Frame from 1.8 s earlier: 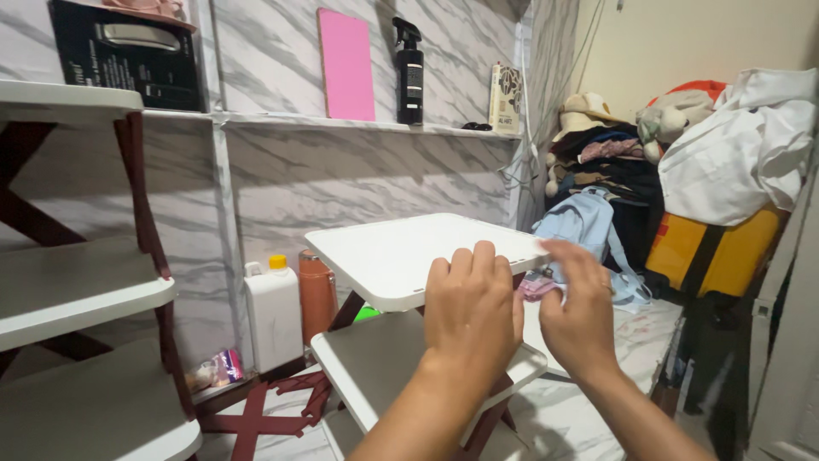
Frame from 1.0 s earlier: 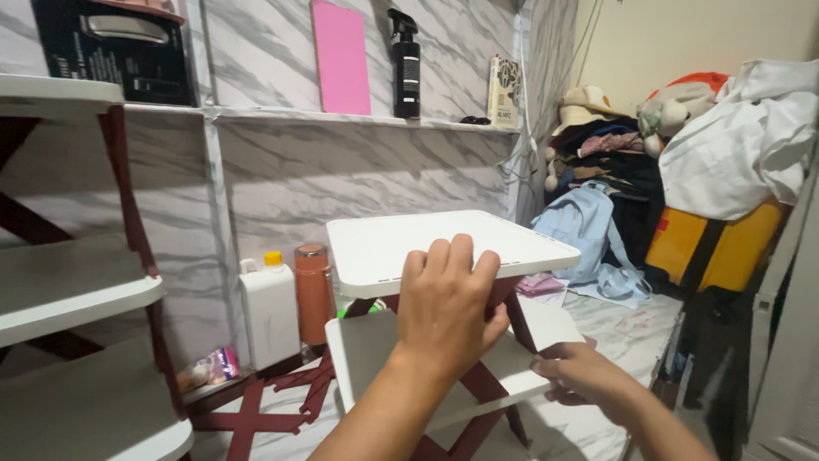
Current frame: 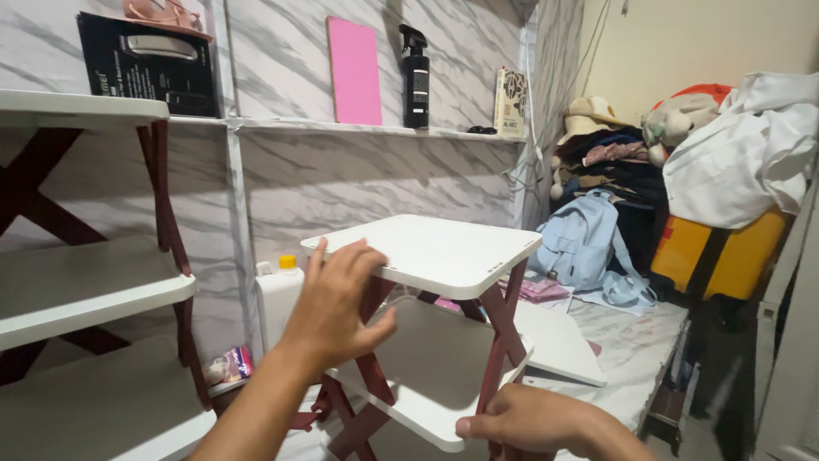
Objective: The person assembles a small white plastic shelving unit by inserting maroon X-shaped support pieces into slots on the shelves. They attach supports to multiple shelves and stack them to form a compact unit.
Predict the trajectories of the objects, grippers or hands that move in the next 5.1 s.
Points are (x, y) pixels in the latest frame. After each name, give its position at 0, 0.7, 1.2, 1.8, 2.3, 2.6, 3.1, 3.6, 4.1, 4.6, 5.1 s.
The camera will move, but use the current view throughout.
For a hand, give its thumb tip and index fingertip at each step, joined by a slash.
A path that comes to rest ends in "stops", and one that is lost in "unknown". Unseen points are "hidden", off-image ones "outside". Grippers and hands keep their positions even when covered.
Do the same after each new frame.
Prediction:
left hand: (391, 312)/(381, 261) (464, 295)/(495, 271) (457, 290)/(488, 262) (462, 298)/(488, 266) (461, 294)/(488, 266) (465, 294)/(488, 267) stops
right hand: (463, 424)/(499, 453) (486, 313)/(500, 286) (493, 317)/(502, 286) (490, 312)/(501, 286) (490, 314)/(503, 289) (522, 289)/(533, 272) (513, 296)/(529, 270) stops

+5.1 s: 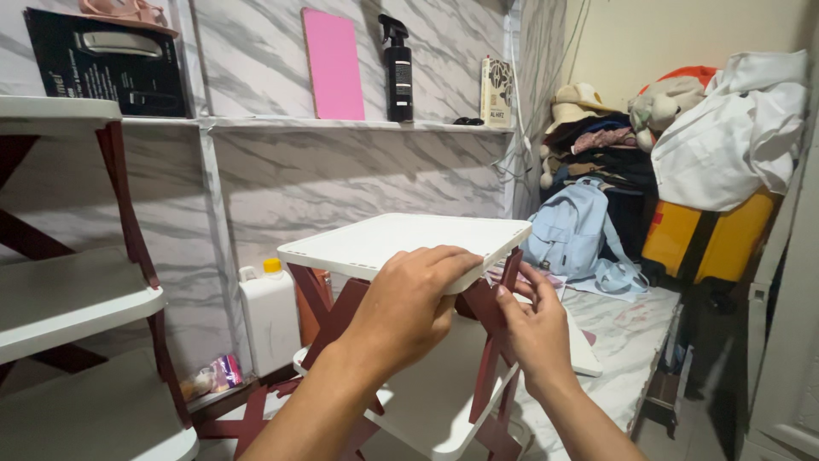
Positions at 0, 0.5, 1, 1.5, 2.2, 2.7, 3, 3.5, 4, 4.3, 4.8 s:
left hand: (449, 293)/(478, 260) (454, 293)/(476, 266) (450, 291)/(470, 262) (450, 294)/(468, 264) (438, 299)/(468, 261) (440, 292)/(470, 259) (442, 295)/(470, 263) (433, 297)/(475, 267) (440, 303)/(475, 266) (440, 308)/(472, 269) (481, 292)/(468, 279)
right hand: (503, 292)/(516, 265) (499, 292)/(521, 265) (471, 302)/(489, 278) (470, 302)/(488, 280) (472, 307)/(490, 276) (473, 307)/(489, 275) (472, 306)/(491, 276) (471, 309)/(488, 275) (469, 309)/(486, 275) (472, 311)/(488, 289) (532, 278)/(544, 238)

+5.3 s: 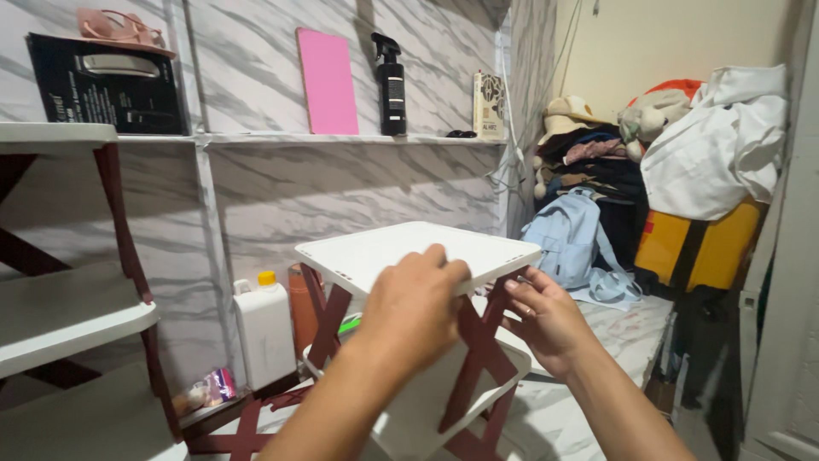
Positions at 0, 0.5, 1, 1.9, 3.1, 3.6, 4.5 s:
small white shelving unit with maroon X supports: (417, 341) (439, 336) (437, 335) (439, 330) (422, 346) (441, 345) (418, 346)
left hand: (456, 303)/(458, 287) (494, 290)/(495, 278) (492, 281)/(493, 264) (487, 288)/(493, 276) (471, 366)/(416, 311) (428, 415)/(387, 371) (340, 336)/(295, 287)
right hand: (509, 283)/(504, 267) (514, 288)/(512, 270) (519, 289)/(522, 273) (549, 283)/(564, 270) (519, 347)/(520, 323) (543, 379)/(536, 376) (412, 442)/(412, 429)

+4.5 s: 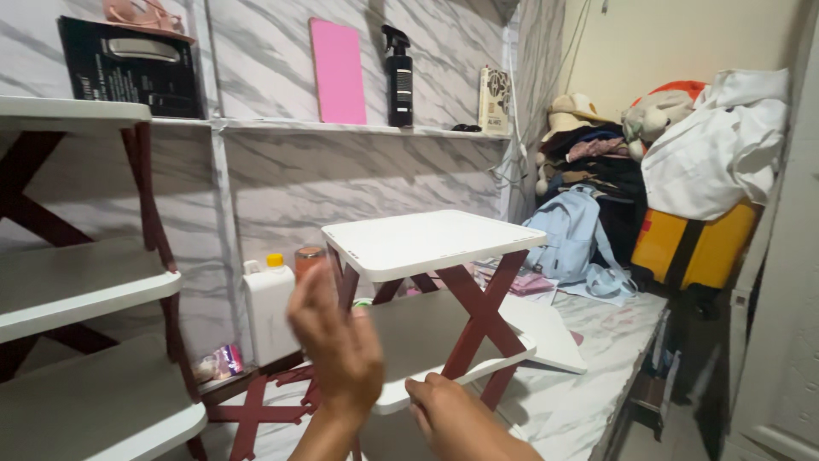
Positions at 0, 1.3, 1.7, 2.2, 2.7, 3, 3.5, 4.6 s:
small white shelving unit with maroon X supports: (431, 320) (420, 318) (418, 318) (418, 317) (426, 313) (425, 313) (424, 311) (401, 297)
left hand: (358, 310)/(320, 262) (425, 274)/(430, 266) (420, 274)/(427, 266) (422, 274)/(428, 266) (422, 278)/(431, 266) (424, 276)/(432, 264) (443, 281)/(428, 275) (376, 248)/(375, 247)
right hand: (416, 413)/(416, 402) (451, 296)/(467, 270) (451, 297)/(467, 271) (452, 297)/(468, 270) (451, 294)/(468, 270) (452, 299)/(471, 267) (533, 277)/(534, 237) (465, 292)/(458, 266)

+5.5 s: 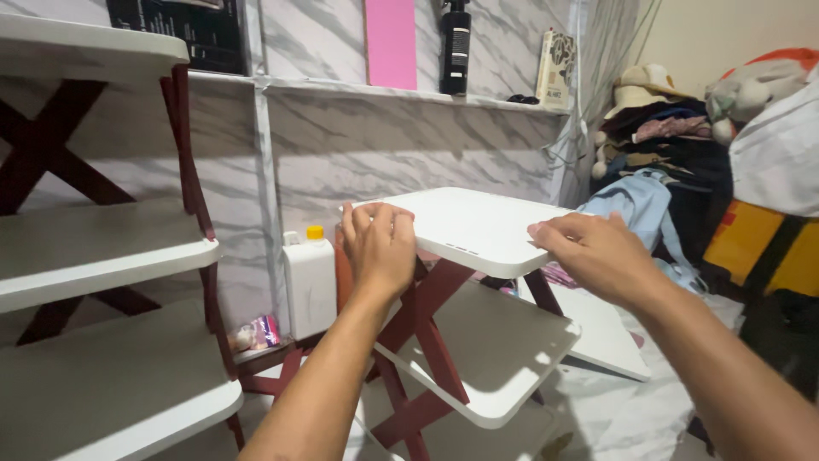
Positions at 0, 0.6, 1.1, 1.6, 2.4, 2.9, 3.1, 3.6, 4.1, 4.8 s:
small white shelving unit with maroon X supports: (461, 307) (496, 285) (489, 232) (487, 227) (483, 220) (492, 205) (499, 205) (501, 199) (480, 188) (450, 198)
left hand: (404, 217)/(409, 219) (432, 226)/(393, 217) (423, 209)/(385, 193) (422, 191)/(379, 179) (421, 191)/(377, 179) (433, 179)/(387, 170) (438, 174)/(392, 165) (442, 175)/(395, 167) (442, 164)/(393, 160) (458, 155)/(398, 159)
right hand: (534, 233)/(539, 239) (508, 211)/(508, 198) (492, 196)/(493, 186) (482, 197)/(480, 184) (477, 198)/(477, 182) (486, 187)/(485, 171) (488, 186)/(486, 170) (490, 184)/(489, 167) (484, 186)/(484, 163) (450, 230)/(431, 198)

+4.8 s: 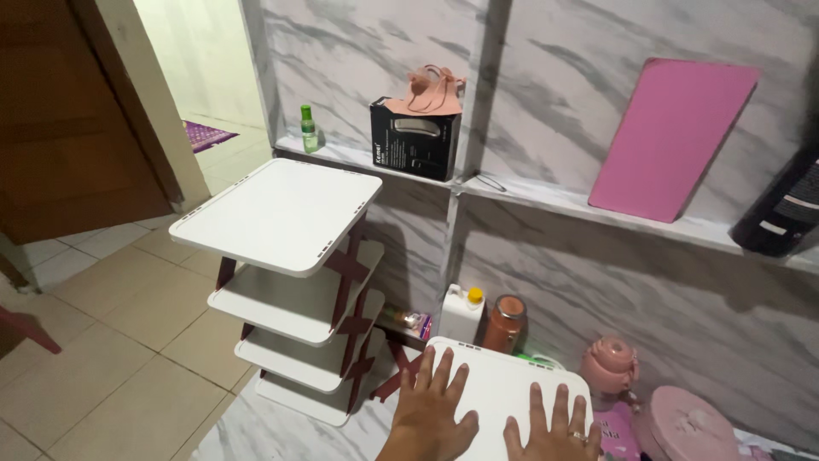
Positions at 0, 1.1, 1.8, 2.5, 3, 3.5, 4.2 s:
small white shelving unit with maroon X supports: (502, 416) (501, 427) (496, 412) (494, 440) outside (520, 460) (493, 415)
left hand: (474, 417)/(461, 366) (476, 418)/(463, 365) (468, 420)/(459, 368) (428, 442)/(421, 402) outside/(479, 458) (519, 419)/(521, 385) (549, 405)/(510, 362)
right hand: (513, 424)/(536, 381) (510, 428)/(537, 387) (515, 429)/(538, 398) (524, 450)/(528, 417) outside (599, 392)/(589, 382) (572, 346)/(564, 340)

